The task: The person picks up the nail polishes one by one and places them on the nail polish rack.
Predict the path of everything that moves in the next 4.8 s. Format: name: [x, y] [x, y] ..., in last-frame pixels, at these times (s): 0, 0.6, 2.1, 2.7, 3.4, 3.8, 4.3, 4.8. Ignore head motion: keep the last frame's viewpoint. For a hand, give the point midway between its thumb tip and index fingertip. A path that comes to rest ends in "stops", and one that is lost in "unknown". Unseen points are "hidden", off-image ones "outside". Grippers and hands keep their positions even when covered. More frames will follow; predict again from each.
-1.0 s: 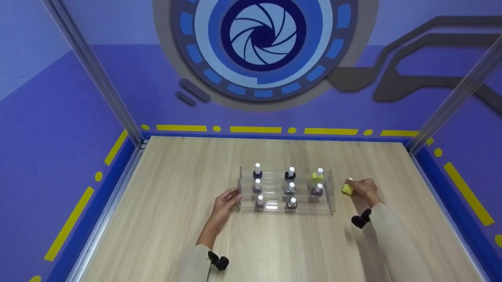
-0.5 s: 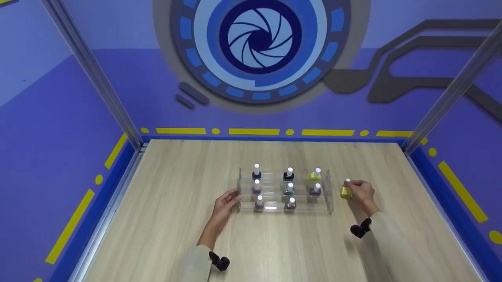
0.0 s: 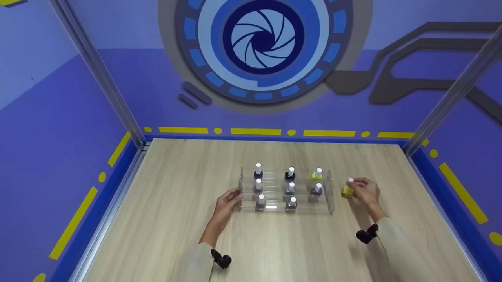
yellow nail polish bottle with white cap: [348, 189] [353, 185] [334, 191] [327, 198] [323, 202] [319, 204] stops
right hand: [352, 184] [358, 181] [338, 187] [330, 197] [326, 203] [323, 204] stops

